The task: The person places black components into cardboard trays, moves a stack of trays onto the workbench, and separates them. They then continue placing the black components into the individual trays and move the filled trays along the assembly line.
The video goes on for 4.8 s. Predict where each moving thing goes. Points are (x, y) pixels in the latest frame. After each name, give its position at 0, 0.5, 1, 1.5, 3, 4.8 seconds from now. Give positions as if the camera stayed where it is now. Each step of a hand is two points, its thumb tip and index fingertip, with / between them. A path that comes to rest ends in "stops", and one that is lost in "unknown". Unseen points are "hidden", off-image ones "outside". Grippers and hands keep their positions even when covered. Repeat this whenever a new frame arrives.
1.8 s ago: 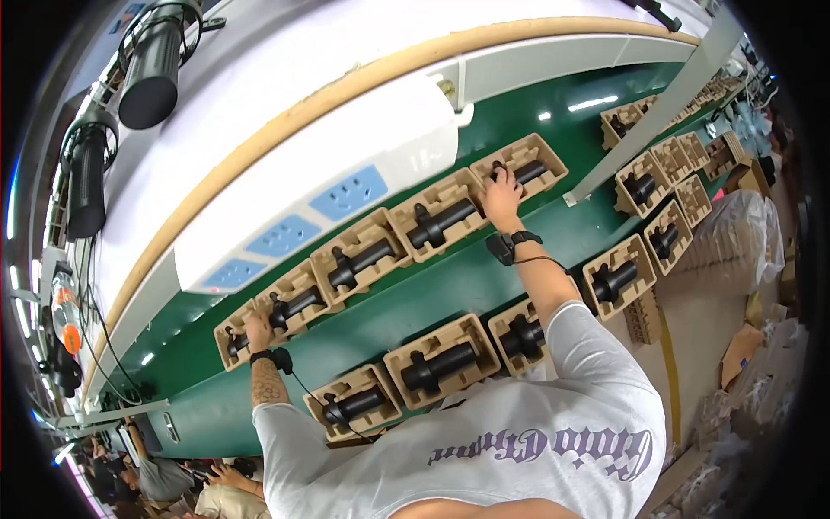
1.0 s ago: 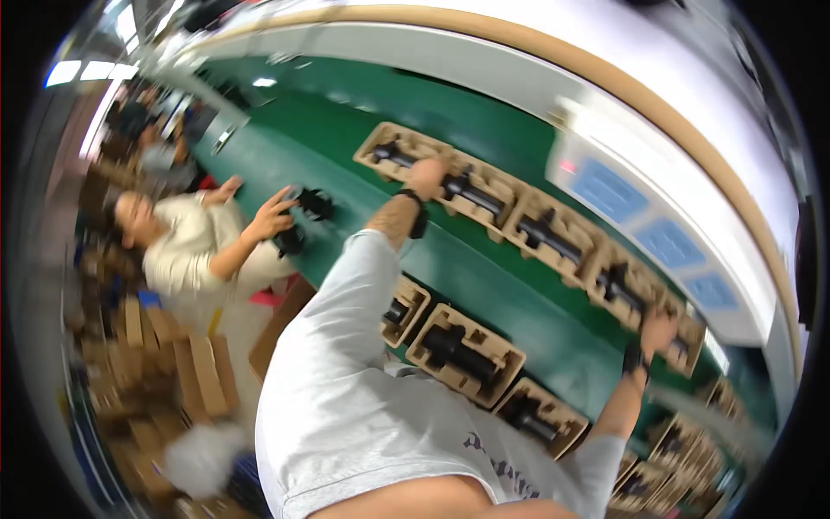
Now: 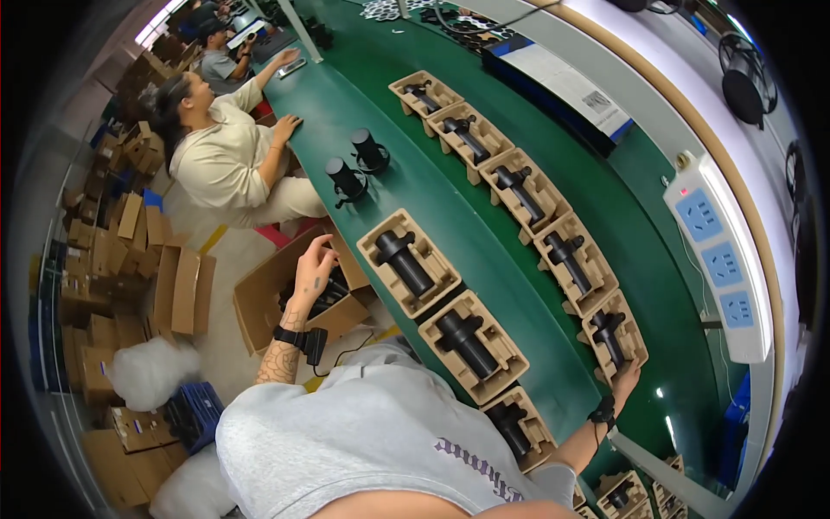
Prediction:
cardboard tray with black component: (424, 96) (364, 60) (325, 44) stops
cardboard tray with black component: (467, 135) (393, 80) (344, 55) stops
cardboard tray with black component: (521, 189) (435, 109) (372, 70) (367, 65) (370, 71) (370, 71)
cardboard tray with black component: (572, 262) (488, 152) (407, 94) (399, 87) (404, 97) (404, 97)
cardboard tray with black component: (613, 335) (550, 216) (466, 140) (460, 133) (448, 139) (448, 139)
cardboard tray with black component: (472, 346) (472, 346) (472, 346) (472, 346) (459, 342) (471, 327)
cardboard tray with black component: (519, 428) (519, 428) hidden hidden (533, 415) (532, 391)
left hand: (331, 249)/(332, 234) (309, 256)/(310, 241) (278, 272)/(276, 257) (283, 297)/(281, 284) (436, 304)/(425, 293) (449, 298)/(443, 290)
right hand: (635, 353)/(632, 356) (578, 239)/(575, 246) (484, 155)/(492, 160) (485, 149)/(493, 153) (521, 458)/(532, 450) (522, 425)/(547, 419)

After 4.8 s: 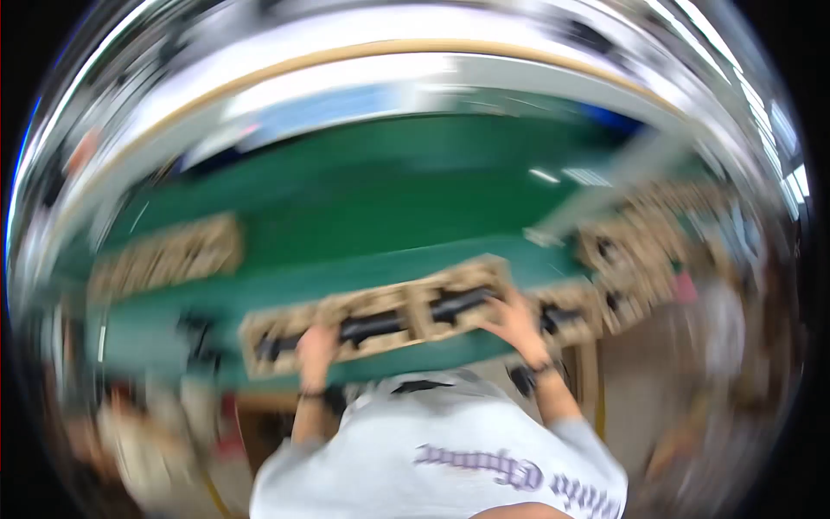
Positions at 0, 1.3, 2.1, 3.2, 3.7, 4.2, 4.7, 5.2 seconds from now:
cardboard tray with black component: (284, 341) (302, 318) (298, 319) (290, 323) (290, 326) (287, 328) (276, 264) (364, 209)
cardboard tray with black component: (372, 324) (385, 302) (385, 304) (379, 315) (378, 320) (381, 315) (373, 239) (458, 212)
cardboard tray with black component: (460, 300) (477, 278) (473, 283) (476, 292) (476, 296) (484, 299) (466, 229) (531, 224)
cardboard tray with black component: (565, 315) hidden (524, 254) (533, 266) (534, 270) (564, 270) (562, 215) (588, 214)
left hand: (339, 329)/(331, 330) (350, 307)/(337, 303) (348, 307)/(333, 302) (340, 313)/(328, 311) (340, 315)/(328, 315) (331, 318)/(321, 319) (313, 244)/(304, 248) (413, 218)/(407, 208)
right hand: (483, 322)/(491, 298) (520, 255)/(528, 245) (508, 255)/(512, 240) (517, 273)/(523, 263) (505, 292)/(522, 268) (529, 282)/(538, 261) (527, 216)/(534, 199) (557, 203)/(564, 212)

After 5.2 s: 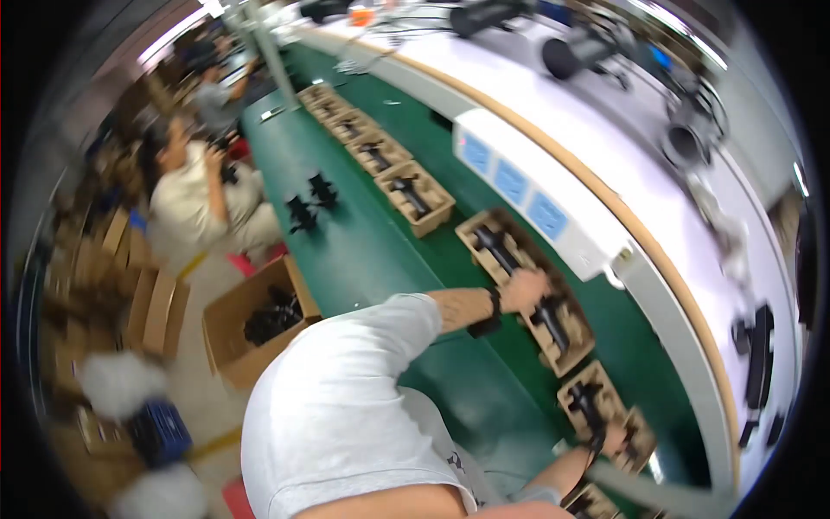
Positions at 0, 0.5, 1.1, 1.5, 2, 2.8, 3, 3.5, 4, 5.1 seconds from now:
cardboard tray with black component: (501, 250) (498, 257) (506, 258) (511, 258) (531, 267) (601, 373) (607, 384) stops
cardboard tray with black component: (555, 327) (555, 320) (564, 326) (570, 329) (585, 337) (642, 437) stops
cardboard tray with black component: (590, 402) (598, 388) (611, 385) (622, 383) (627, 399) (668, 475) (662, 470) (662, 470) (662, 470) hidden
cardboard tray with black component: (632, 441) (640, 422) (647, 435) (651, 443) (651, 443) (682, 497) (685, 482) hidden hidden hidden
cardboard tray with black component: (607, 493) (607, 493) (607, 493) (607, 493) (607, 493) (607, 493) (607, 493) (591, 482) (515, 442) (476, 363)
black cylindrical component: outside outside outside outside outside outside outside hidden hidden (426, 509)
left hand: (524, 296)/(529, 285) (527, 291)/(524, 287) (534, 285)/(529, 274) (549, 298)/(544, 286) (565, 308)/(560, 299) (614, 405)/(621, 402) (536, 401)/(548, 402) (517, 421)/(520, 423) (517, 413)/(515, 399) (461, 310)/(470, 289)
right hand: (623, 409)/(620, 420) (628, 399)/(628, 412) (640, 402)/(649, 408) (516, 433)/(526, 428) (505, 458)/(519, 460) (508, 463)/(522, 461) (558, 496)/(584, 503) (576, 471)/(592, 466) (505, 453)/(516, 447) (312, 486)/(308, 485)

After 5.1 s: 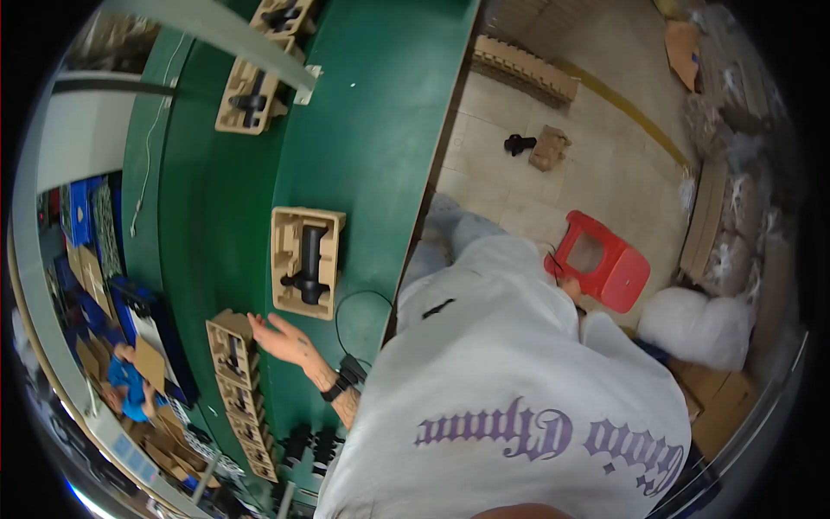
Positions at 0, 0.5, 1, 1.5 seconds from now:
molded cardboard tray: (549, 148) (549, 148) (549, 134) (606, 90)
black cylindrical component: (519, 144) (519, 144) (522, 134) (568, 160)
left hand: (272, 310)/(255, 312) (493, 213)/(488, 211) (500, 143)/(490, 149) (509, 221)/(517, 208)
right hand: (552, 272)/(555, 274) (570, 258)/(572, 260) (547, 154)/(552, 155) (598, 116)/(586, 111)

